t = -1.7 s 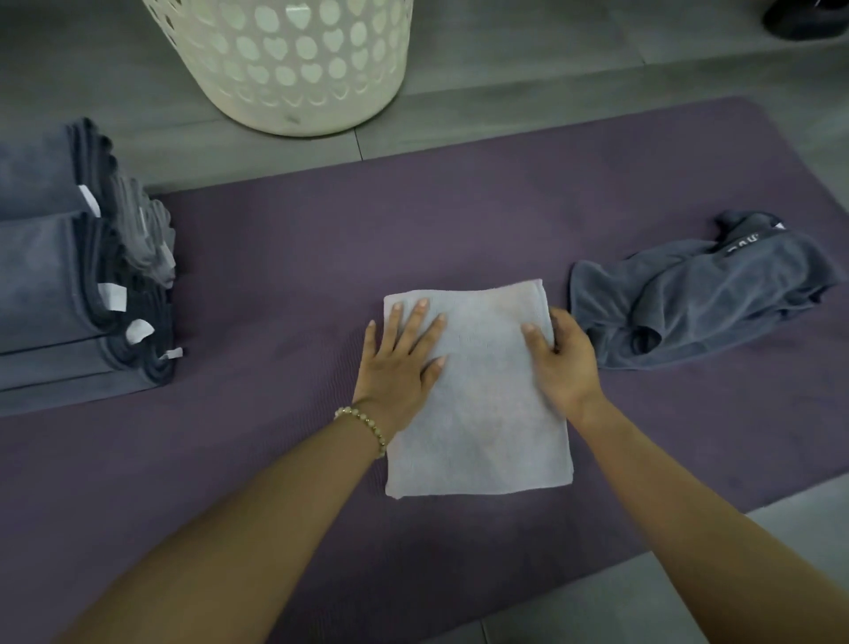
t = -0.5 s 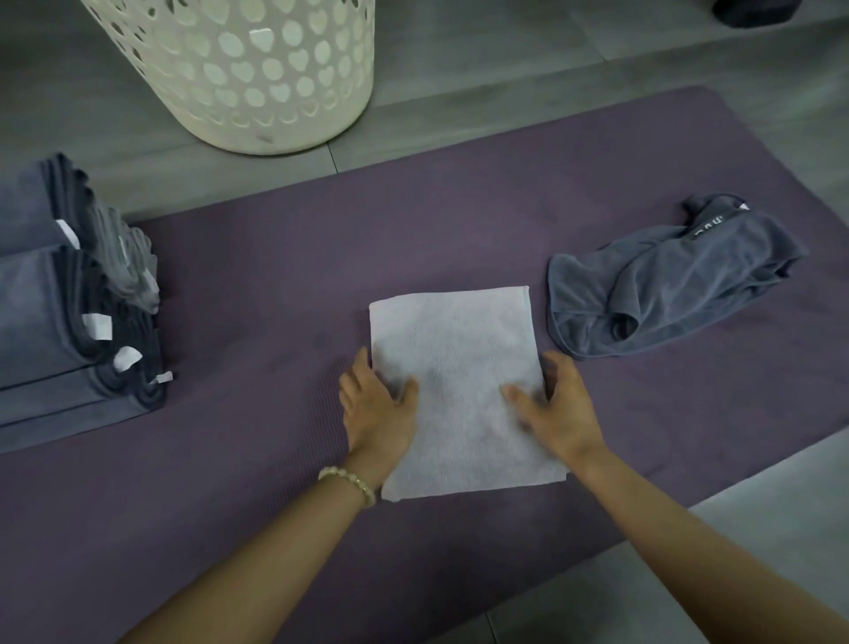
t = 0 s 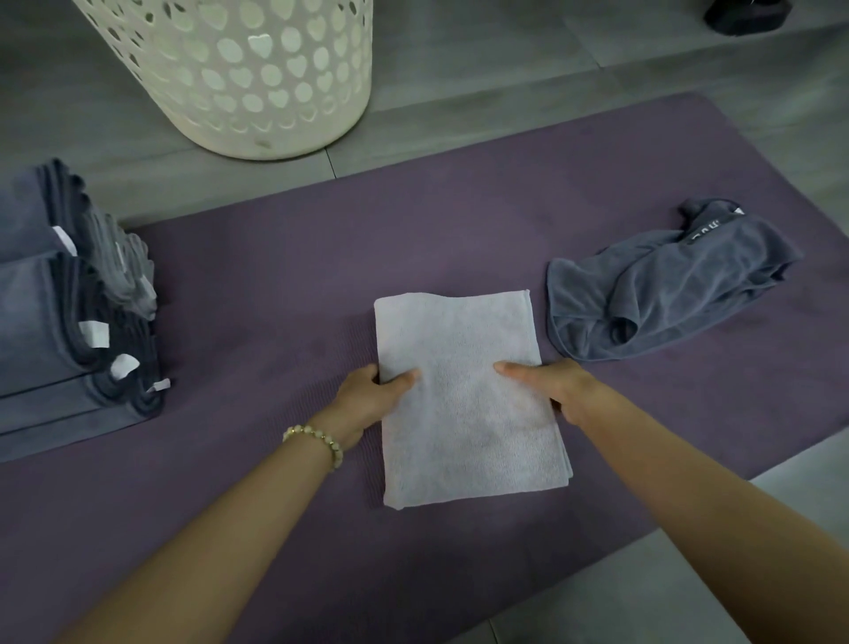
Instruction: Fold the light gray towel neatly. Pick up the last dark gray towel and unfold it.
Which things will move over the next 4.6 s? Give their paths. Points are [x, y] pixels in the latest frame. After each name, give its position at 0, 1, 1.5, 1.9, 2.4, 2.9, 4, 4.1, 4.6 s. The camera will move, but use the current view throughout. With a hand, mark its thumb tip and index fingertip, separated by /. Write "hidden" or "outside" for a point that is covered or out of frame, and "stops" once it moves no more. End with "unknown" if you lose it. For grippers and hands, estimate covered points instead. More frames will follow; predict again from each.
light gray towel: [467, 398] [419, 254] [426, 428] [424, 441] [426, 433] [417, 434] [39, 520] [23, 522] [46, 511]
left hand: [418, 367]/[402, 371] [332, 241]/[343, 269] [370, 430]/[358, 422] [360, 394]/[360, 405] [384, 403]/[389, 365] [388, 400]/[379, 364] outside outside outside
right hand: [496, 365]/[515, 371] [486, 246]/[468, 267] [476, 421]/[473, 422] [468, 399]/[473, 394] [461, 373]/[479, 388] [445, 411]/[446, 368] [85, 467]/[130, 447] [69, 468]/[110, 455] [86, 457]/[123, 464]

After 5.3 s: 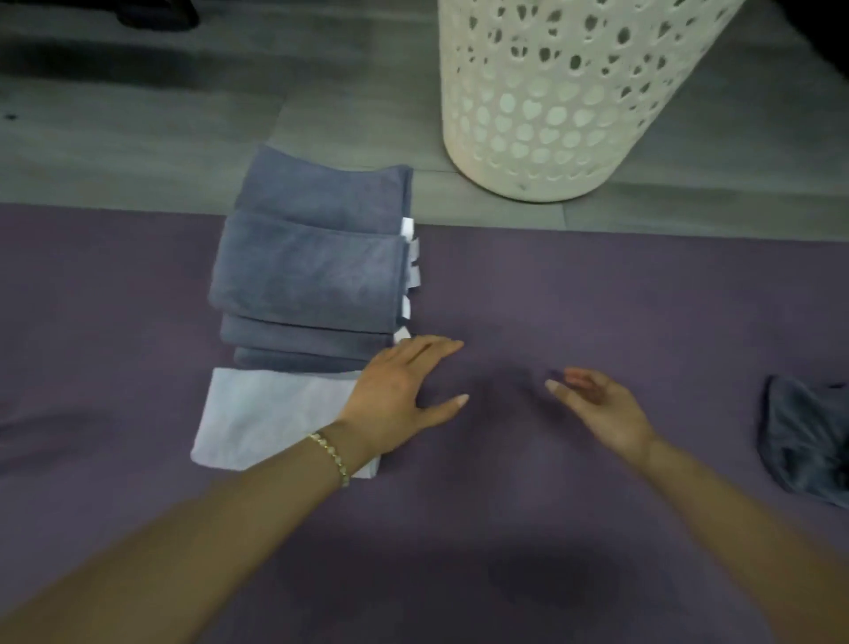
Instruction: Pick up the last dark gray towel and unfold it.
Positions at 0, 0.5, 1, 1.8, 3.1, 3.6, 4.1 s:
dark gray towel with white logo: [809, 438] [809, 438] [842, 437] [705, 301] outside hidden [686, 347]
left hand: [465, 395]/[459, 341] [699, 401]/[670, 346] [847, 414]/[789, 428] unknown
right hand: [548, 390]/[558, 376] [789, 461]/[828, 429] outside unknown

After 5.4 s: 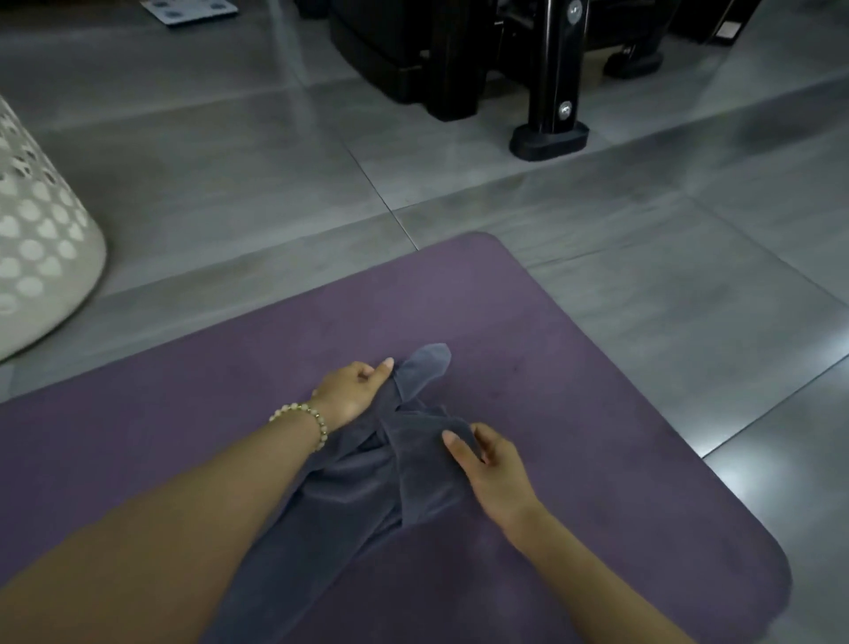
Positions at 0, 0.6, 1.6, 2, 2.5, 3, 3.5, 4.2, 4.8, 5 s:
dark gray towel with white logo: [352, 505] [443, 481] [261, 626] outside outside outside outside outside outside outside
left hand: [393, 357]/[380, 381] [427, 286]/[418, 273] [2, 587]/[18, 565] outside outside outside outside outside outside outside
right hand: [444, 432]/[450, 455] [609, 459]/[618, 473] [216, 505]/[235, 477] outside outside outside outside outside outside outside

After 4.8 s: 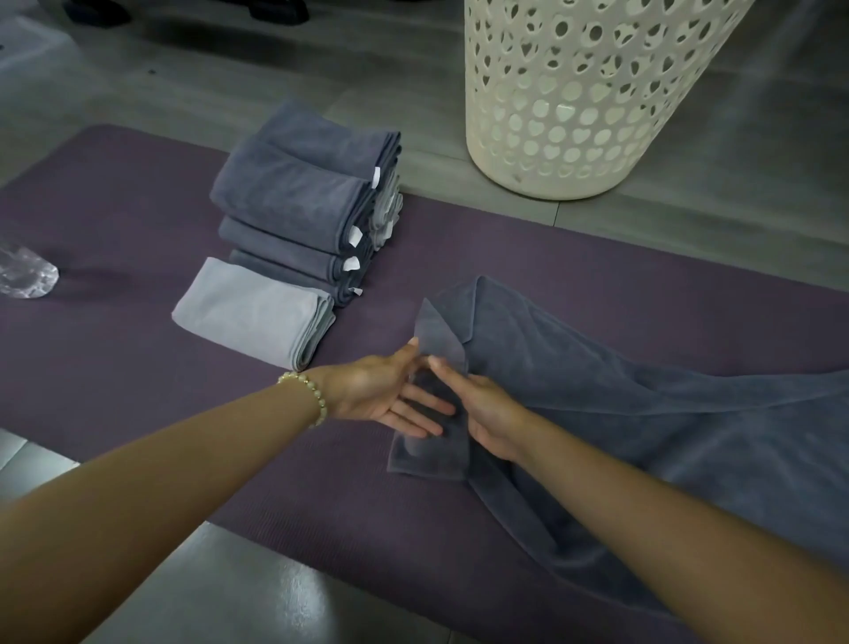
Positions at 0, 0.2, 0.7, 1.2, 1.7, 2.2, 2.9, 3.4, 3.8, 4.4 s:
dark gray towel with white logo: [643, 458] [679, 454] [784, 500] outside outside outside outside outside outside outside
left hand: [426, 338]/[453, 366] [472, 315]/[480, 318] [811, 363]/[733, 369] outside outside outside outside outside outside outside
right hand: [425, 353]/[412, 370] [479, 368]/[462, 365] [848, 464]/[802, 470] outside outside outside outside outside outside outside

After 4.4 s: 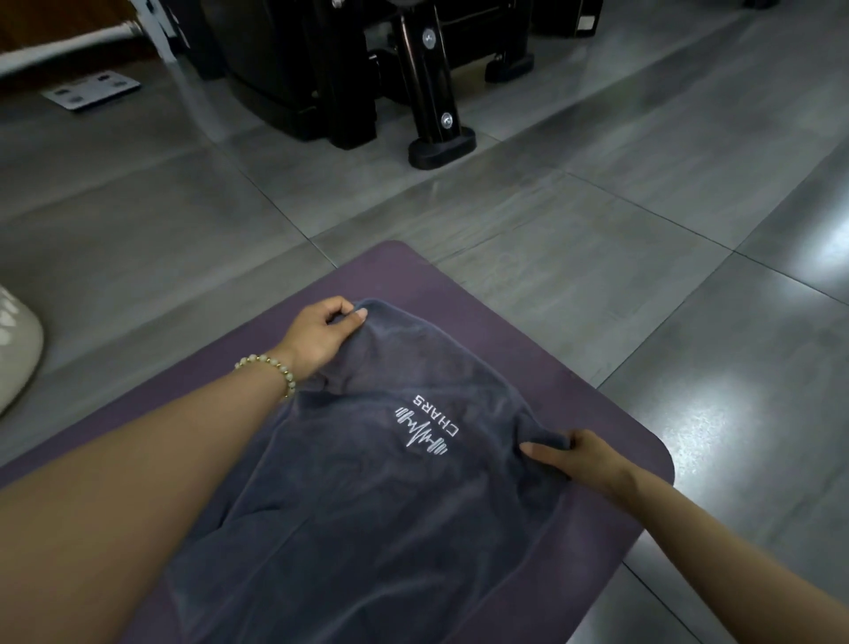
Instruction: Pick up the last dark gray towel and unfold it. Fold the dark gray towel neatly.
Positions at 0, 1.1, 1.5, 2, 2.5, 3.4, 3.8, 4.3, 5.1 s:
dark gray towel with white logo: [371, 498] hidden hidden outside [112, 603] outside outside outside outside

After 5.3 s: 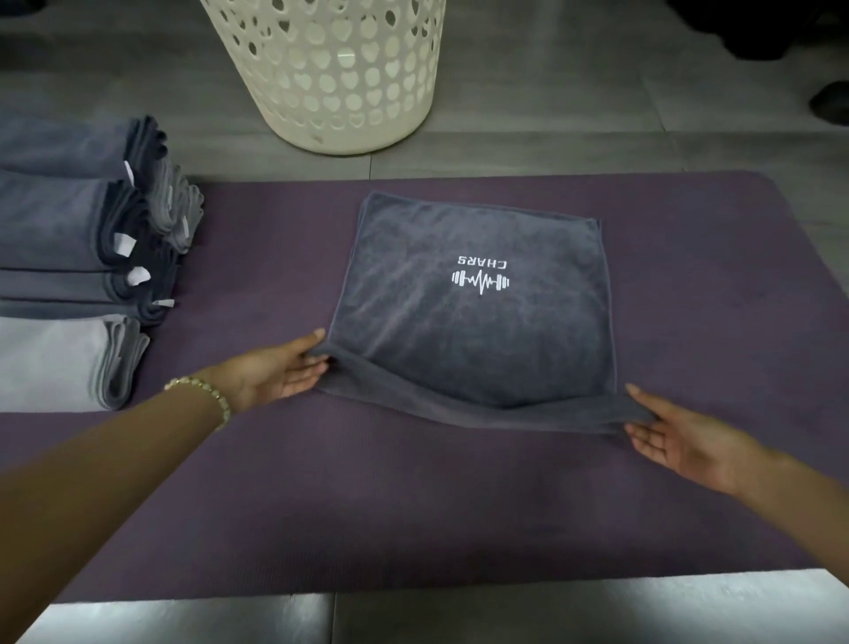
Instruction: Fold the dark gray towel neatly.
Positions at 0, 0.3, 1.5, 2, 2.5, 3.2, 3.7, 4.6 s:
dark gray towel with white logo: [475, 319] [476, 301] [488, 349] [488, 351] [492, 320] [488, 310] [490, 300] [487, 321]
left hand: [326, 335]/[331, 347] [336, 286]/[332, 306] [350, 363]/[325, 375] [389, 360]/[373, 350] [376, 247]/[370, 258] [380, 256]/[370, 270] [383, 316]/[380, 331] [350, 352]/[338, 366]
right hand: [627, 393]/[621, 392] [629, 352]/[619, 354] [603, 390]/[636, 399] [597, 386]/[608, 371] [599, 253]/[598, 256] [592, 257]/[600, 266] [601, 324]/[602, 339] [615, 354]/[635, 377]

